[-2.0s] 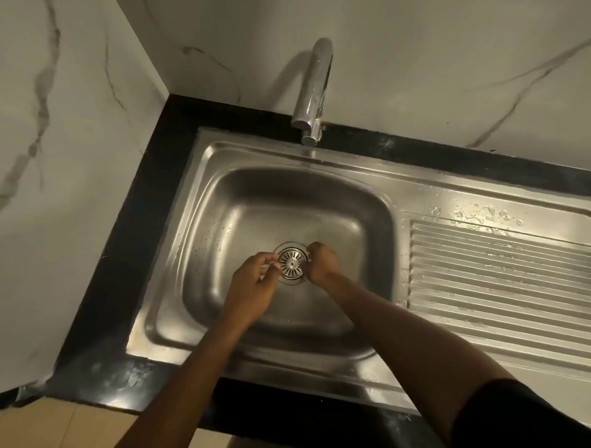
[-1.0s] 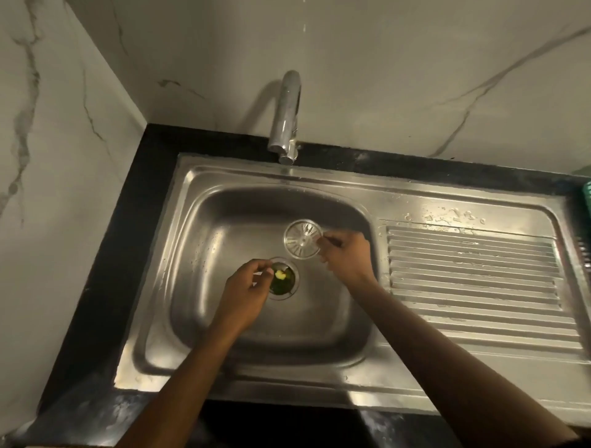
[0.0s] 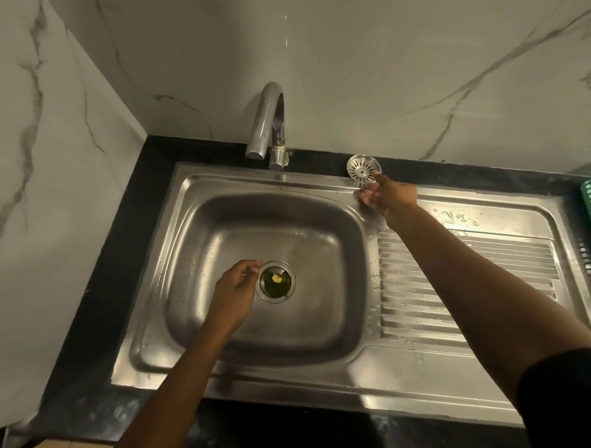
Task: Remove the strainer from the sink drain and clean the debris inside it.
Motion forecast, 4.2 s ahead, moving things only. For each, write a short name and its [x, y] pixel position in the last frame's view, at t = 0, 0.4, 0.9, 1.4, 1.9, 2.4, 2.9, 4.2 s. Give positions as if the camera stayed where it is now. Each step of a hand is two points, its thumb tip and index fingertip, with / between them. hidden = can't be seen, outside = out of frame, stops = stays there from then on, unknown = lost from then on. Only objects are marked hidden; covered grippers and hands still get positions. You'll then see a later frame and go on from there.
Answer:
green leafy debris: [275, 282] [275, 282] [269, 280] [267, 282] [264, 284] [227, 378] outside outside
left hand: [253, 269]/[260, 263] [247, 276]/[254, 269] [243, 285]/[250, 277] [244, 290]/[252, 284] [250, 286]/[244, 267] [215, 391]/[212, 374] outside outside
right hand: [372, 174]/[369, 187] [287, 269]/[282, 267] [273, 297]/[268, 279] [282, 294]/[272, 289] [263, 294]/[260, 287] [229, 393]/[228, 385] outside outside

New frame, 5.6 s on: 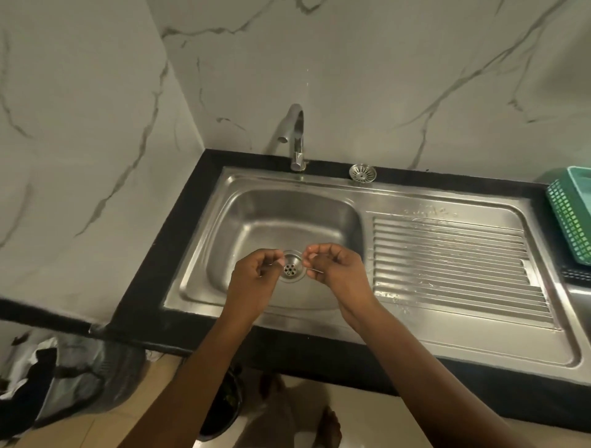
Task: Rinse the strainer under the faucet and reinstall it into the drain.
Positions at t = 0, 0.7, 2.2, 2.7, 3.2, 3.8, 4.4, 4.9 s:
round metal sink strainer: [362, 173] [362, 173] [334, 185] [295, 194] [272, 192] [296, 184] [276, 189] [286, 185]
left hand: [281, 262]/[284, 254] [286, 179]/[286, 179] [275, 185]/[278, 185] [282, 197]/[283, 193] [260, 192]/[258, 189] [284, 183]/[288, 191] [266, 192]/[267, 182] [282, 201]/[280, 180]
right hand: [313, 258]/[308, 254] [312, 208]/[310, 201] [341, 189]/[344, 191] [302, 194]/[308, 195] [281, 192]/[281, 191] [298, 167]/[297, 168] [291, 185]/[282, 179] [297, 178]/[288, 166]

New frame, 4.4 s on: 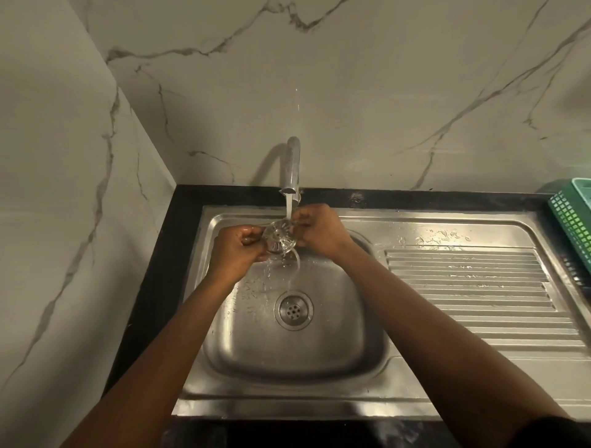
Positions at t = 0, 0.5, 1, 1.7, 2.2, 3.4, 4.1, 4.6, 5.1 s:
round metal sink strainer: [280, 237] [291, 232] [280, 230] [281, 250] [297, 269] [294, 302] [293, 310] stops
left hand: [269, 244]/[269, 233] [290, 254]/[285, 228] [282, 242]/[283, 228] [268, 241]/[278, 247] [271, 214]/[270, 203] [282, 302]/[280, 300] [277, 310]/[281, 311] [277, 304]/[283, 305] [290, 287]/[291, 287]
right hand: [298, 232]/[289, 230] [305, 223]/[296, 215] [296, 223]/[286, 216] [294, 239]/[295, 240] [315, 266]/[313, 264] [309, 301]/[309, 300] [309, 310]/[306, 307] [311, 305]/[307, 300] [319, 289]/[314, 285]

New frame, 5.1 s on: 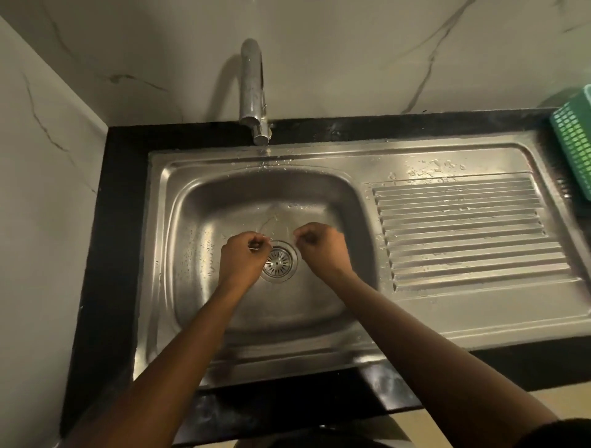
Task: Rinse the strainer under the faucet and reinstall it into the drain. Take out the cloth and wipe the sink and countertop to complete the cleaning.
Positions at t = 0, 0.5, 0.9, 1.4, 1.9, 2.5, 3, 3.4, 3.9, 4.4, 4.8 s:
green cleaning cloth: hidden hidden outside outside outside outside outside outside [554, 139] [534, 181] [574, 270]
left hand: [268, 241]/[269, 241] [350, 242]/[349, 232] [532, 293]/[525, 277] outside outside outside outside outside outside outside [585, 251]/[587, 240]
right hand: [301, 240]/[295, 236] [374, 253]/[368, 247] [570, 304]/[559, 293] outside outside outside outside outside outside/[572, 137] [550, 197]/[540, 171] outside/[576, 258]

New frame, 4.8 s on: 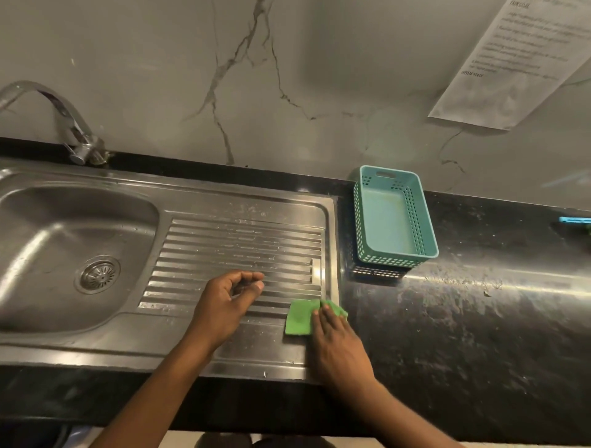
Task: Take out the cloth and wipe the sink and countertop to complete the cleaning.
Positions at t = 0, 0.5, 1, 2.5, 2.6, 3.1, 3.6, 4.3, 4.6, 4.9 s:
green cleaning cloth: [311, 317] [300, 254] [281, 305] [211, 282] [177, 300] [263, 300] [143, 320] [287, 347] [131, 340] [242, 346]
left hand: [258, 283]/[263, 274] [254, 287]/[259, 278] [253, 307]/[259, 300] [170, 277]/[178, 271] [164, 276]/[172, 269] [142, 268]/[151, 260] [135, 275]/[144, 268] [158, 280]/[167, 272] [171, 279]/[179, 272] [191, 286]/[199, 281]
right hand: [317, 339]/[318, 306] [308, 269]/[302, 238] [289, 337]/[278, 306] [192, 301]/[200, 272] [131, 317]/[145, 288] [256, 325]/[267, 292] [87, 348]/[111, 305] [269, 365]/[287, 338] [100, 378]/[125, 333] [232, 376]/[242, 340]

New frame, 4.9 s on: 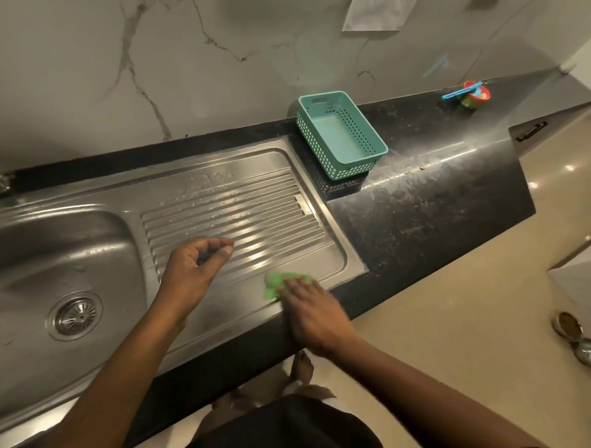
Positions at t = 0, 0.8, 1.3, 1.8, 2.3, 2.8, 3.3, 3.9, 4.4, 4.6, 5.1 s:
green cleaning cloth: [284, 284] [322, 250] [325, 241] [202, 307] [316, 234] [171, 271] [275, 228] [156, 293] [297, 221] [281, 237] [167, 285]
left hand: [227, 249]/[233, 241] [221, 250]/[225, 240] [230, 241]/[234, 232] [196, 243]/[201, 235] [135, 249]/[141, 240] [125, 265]/[131, 254] [112, 266]/[116, 256] [129, 254]/[135, 245] [139, 258]/[144, 249] [133, 258]/[138, 249] [128, 248]/[134, 239]
right hand: [289, 307]/[280, 279] [321, 278]/[322, 256] [329, 269]/[323, 242] [211, 350]/[206, 319] [320, 255]/[320, 230] [152, 300]/[151, 265] [284, 251]/[279, 230] [168, 319]/[142, 295] [291, 243]/[299, 217] [249, 252]/[280, 231] [175, 320]/[169, 286]

